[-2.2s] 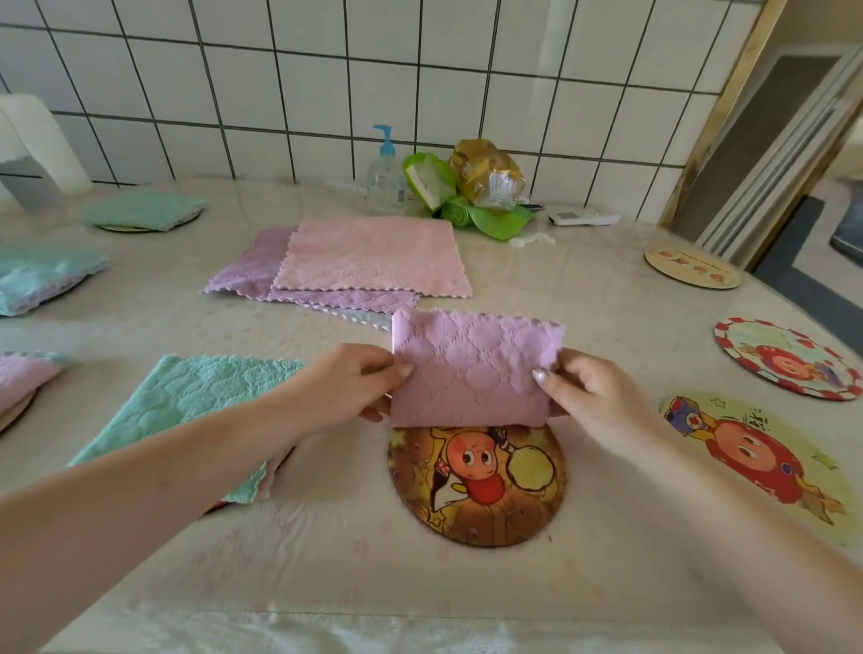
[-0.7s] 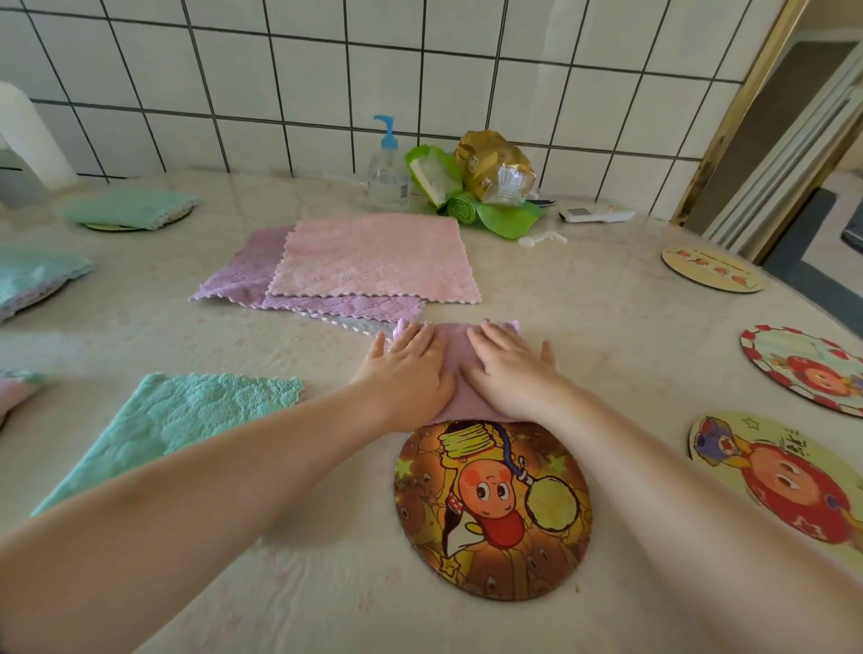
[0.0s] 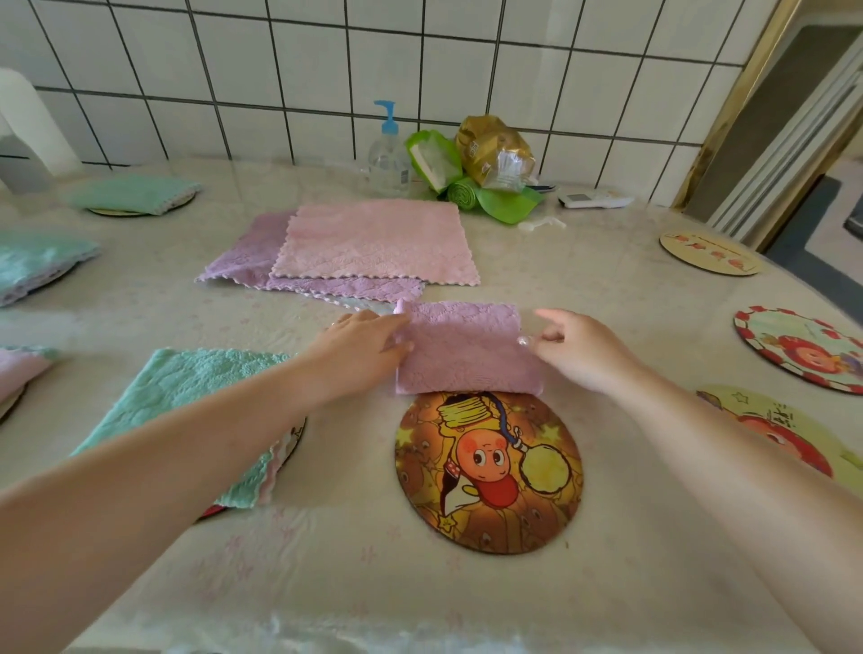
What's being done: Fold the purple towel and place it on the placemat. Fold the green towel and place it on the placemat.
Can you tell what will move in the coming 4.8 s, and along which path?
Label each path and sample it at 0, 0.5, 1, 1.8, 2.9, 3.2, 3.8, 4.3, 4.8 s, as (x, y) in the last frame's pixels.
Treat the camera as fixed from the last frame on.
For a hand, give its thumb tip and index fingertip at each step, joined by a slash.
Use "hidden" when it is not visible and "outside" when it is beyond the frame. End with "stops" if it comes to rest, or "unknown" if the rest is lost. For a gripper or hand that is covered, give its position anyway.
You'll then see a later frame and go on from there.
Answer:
purple quilted towel: (464, 349) (477, 341) (504, 433) (484, 444) (497, 431) stops
green towel with pink reverse: (378, 243) (378, 243) (378, 243) (378, 243) (373, 235) (370, 220) (379, 130) (393, 241) (392, 302)
left hand: (411, 336)/(411, 316) (423, 341)/(434, 304) (447, 441)/(457, 394) (495, 463)/(472, 383) (349, 295)/(346, 285) (308, 259)/(321, 256) (256, 44)/(263, 31) (270, 219)/(274, 220) (295, 275)/(284, 276)
right hand: (517, 337)/(533, 303) (531, 345)/(526, 303) (564, 433)/(552, 403) (497, 442)/(502, 380) (431, 299)/(433, 277) (449, 265)/(444, 246) (494, 63)/(489, 43) (509, 228)/(504, 236) (511, 290)/(506, 295)

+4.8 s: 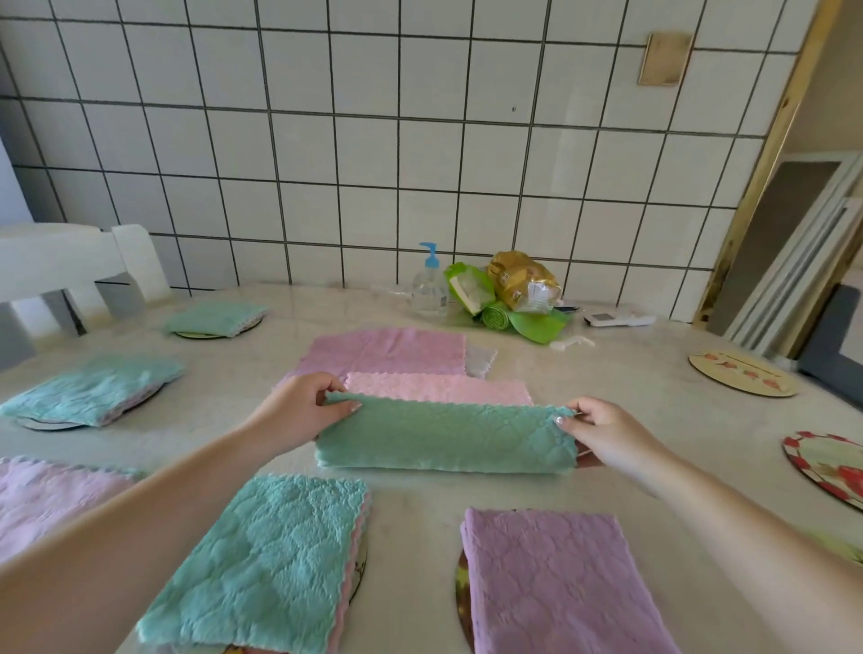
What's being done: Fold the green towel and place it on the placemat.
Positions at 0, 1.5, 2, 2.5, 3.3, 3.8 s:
green towel with pink reverse: (445, 429) (436, 402) (441, 406) (437, 403) (452, 383) (464, 402)
left hand: (358, 402)/(348, 402) (429, 397)/(426, 376) (394, 399)/(370, 371) (434, 427)/(441, 417) (386, 382)/(400, 371) (429, 384)/(418, 349)
right hand: (556, 418)/(552, 423) (434, 398)/(440, 374) (485, 405)/(500, 382) (436, 369)/(430, 365) (456, 336)/(457, 320) (498, 364)/(473, 341)

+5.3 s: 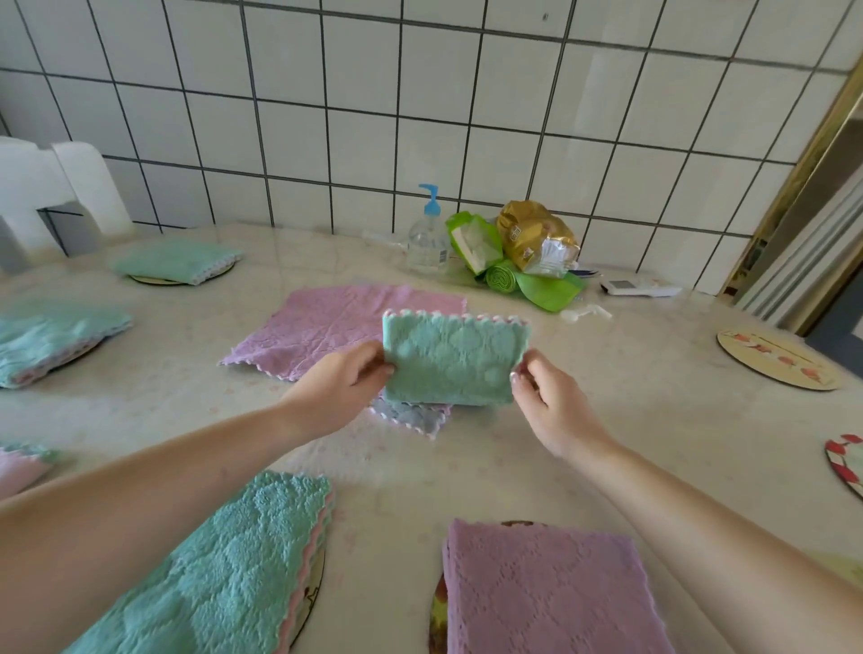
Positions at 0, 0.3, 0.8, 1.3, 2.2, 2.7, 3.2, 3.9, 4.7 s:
green towel with pink reverse: (453, 359) (446, 345) (447, 354) (453, 354) (443, 356) (446, 352) (560, 395) outside outside
left hand: (389, 365)/(390, 379) (392, 329)/(393, 350) (386, 341)/(387, 359) (424, 314)/(428, 302) (395, 335)/(397, 315) (411, 336)/(408, 309) (508, 363)/(514, 344) (817, 574)/(827, 566) (809, 571)/(803, 545)
right hand: (513, 374)/(522, 391) (500, 339)/(497, 350) (501, 342)/(504, 353) (481, 320)/(485, 306) (470, 356)/(486, 328) (489, 346)/(486, 316) (600, 377)/(590, 364) outside outside

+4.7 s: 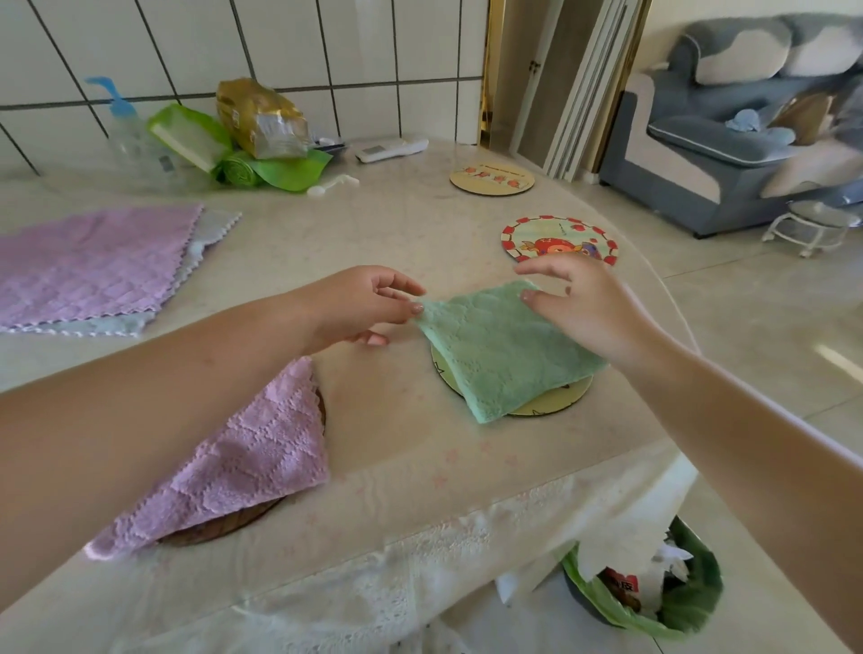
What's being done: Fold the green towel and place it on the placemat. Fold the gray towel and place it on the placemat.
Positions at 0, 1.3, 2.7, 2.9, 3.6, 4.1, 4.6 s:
green towel with pink reverse: (506, 348) hidden (409, 275) stops
gray towel with purple reverse: (92, 264) (104, 261) (116, 168) (151, 223) (192, 298) stops
left hand: (422, 309)/(428, 295) outside/(34, 281) outside outside (16, 281)/(0, 299) (41, 269)/(29, 275) (48, 254)/(37, 232)
right hand: (518, 290)/(508, 261) (99, 272)/(97, 267) (169, 71)/(161, 66) (216, 153)/(225, 151) (263, 239)/(267, 250) (257, 228)/(268, 236) (230, 211)/(242, 197)

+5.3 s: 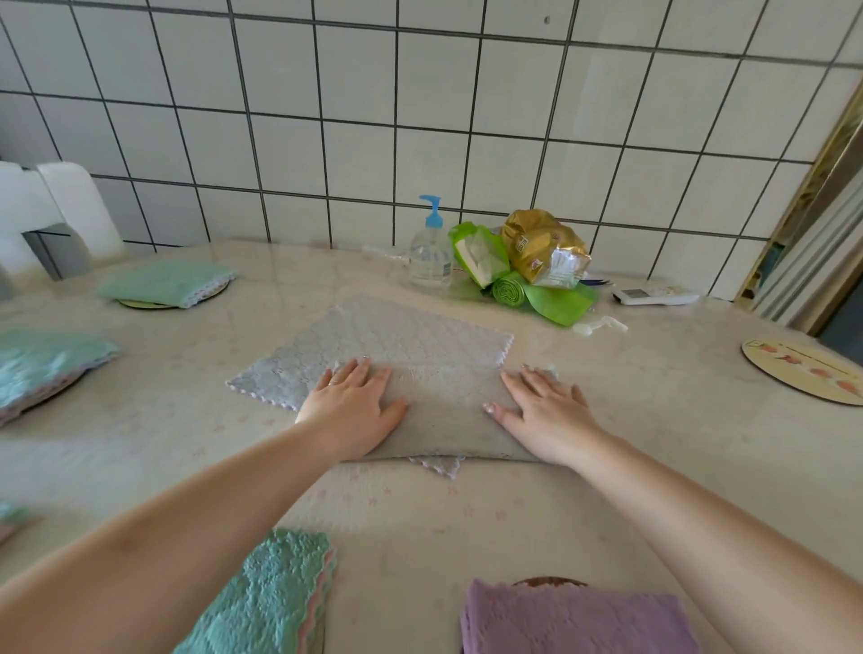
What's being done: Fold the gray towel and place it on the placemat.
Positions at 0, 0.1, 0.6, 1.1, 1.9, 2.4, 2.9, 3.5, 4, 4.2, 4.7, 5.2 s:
gray towel with purple reverse: (448, 414) (446, 414) (462, 409) (454, 388) (498, 389) (485, 447) (486, 455) (487, 421) (489, 372) (484, 386) (479, 380) (482, 390)
left hand: (405, 397)/(387, 360) (394, 397)/(376, 360) (473, 440)/(478, 429) (438, 457)/(447, 456) (424, 342)/(430, 315) (428, 425)/(436, 391) (406, 483)/(424, 486) (417, 421)/(421, 436) (431, 354)/(437, 370) (443, 348)/(435, 352) (441, 357)/(439, 346) (466, 358)/(473, 346)
right hand: (487, 403)/(504, 368) (497, 401)/(514, 368) (451, 369)/(445, 376) (453, 352)/(453, 344) (536, 322)/(505, 281) (534, 427)/(516, 390) (551, 521)/(529, 494) (561, 460)/(553, 466) (529, 375)/(526, 362) (521, 375)/(535, 340) (519, 368)/(509, 352) (482, 359)/(483, 336)

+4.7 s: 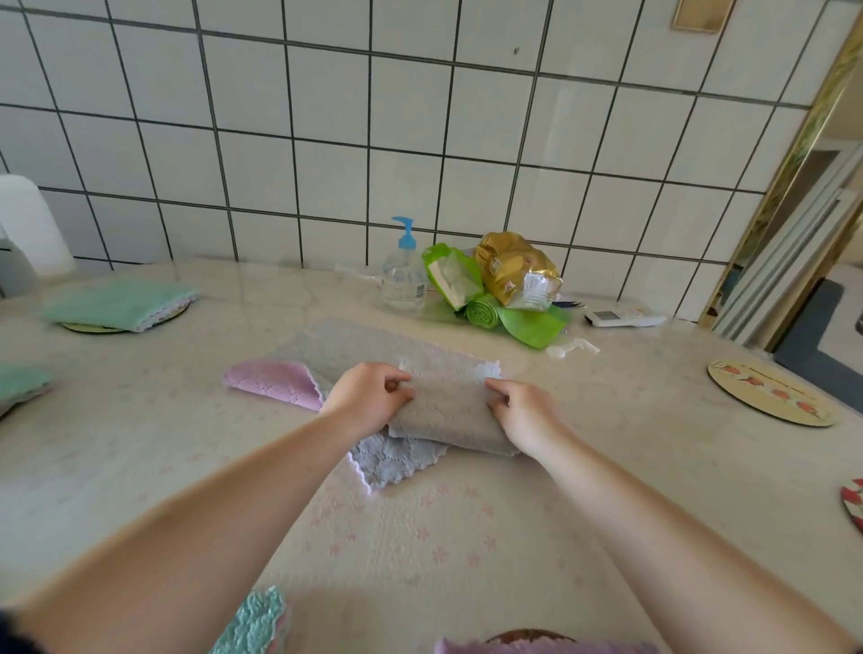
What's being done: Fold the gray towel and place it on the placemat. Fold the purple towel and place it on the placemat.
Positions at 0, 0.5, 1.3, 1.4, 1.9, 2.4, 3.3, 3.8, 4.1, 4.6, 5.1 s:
gray towel with purple reverse: (452, 409) (453, 420) (454, 420) (450, 417) (470, 429) (707, 517) outside outside stops
gray towel with purple reverse: (337, 353) (337, 353) (337, 353) (337, 353) (337, 353) (337, 353) (337, 353) (337, 353) (337, 353) (384, 386) (382, 386)
left hand: (412, 385)/(411, 373) (439, 385)/(446, 372) (441, 400)/(424, 365) (421, 396)/(400, 368) (438, 385)/(418, 360) (669, 460)/(626, 438) outside/(826, 493) (842, 495)/(782, 473) (678, 465)/(653, 449) (337, 434)/(352, 425) (325, 428)/(359, 416)
right hand: (493, 395)/(483, 377) (455, 386)/(456, 362) (466, 407)/(490, 376) (490, 415)/(510, 383) (524, 412)/(544, 401) (815, 507)/(832, 488) outside outside (832, 444)/(807, 435) (453, 448)/(440, 443) (349, 465)/(366, 452)

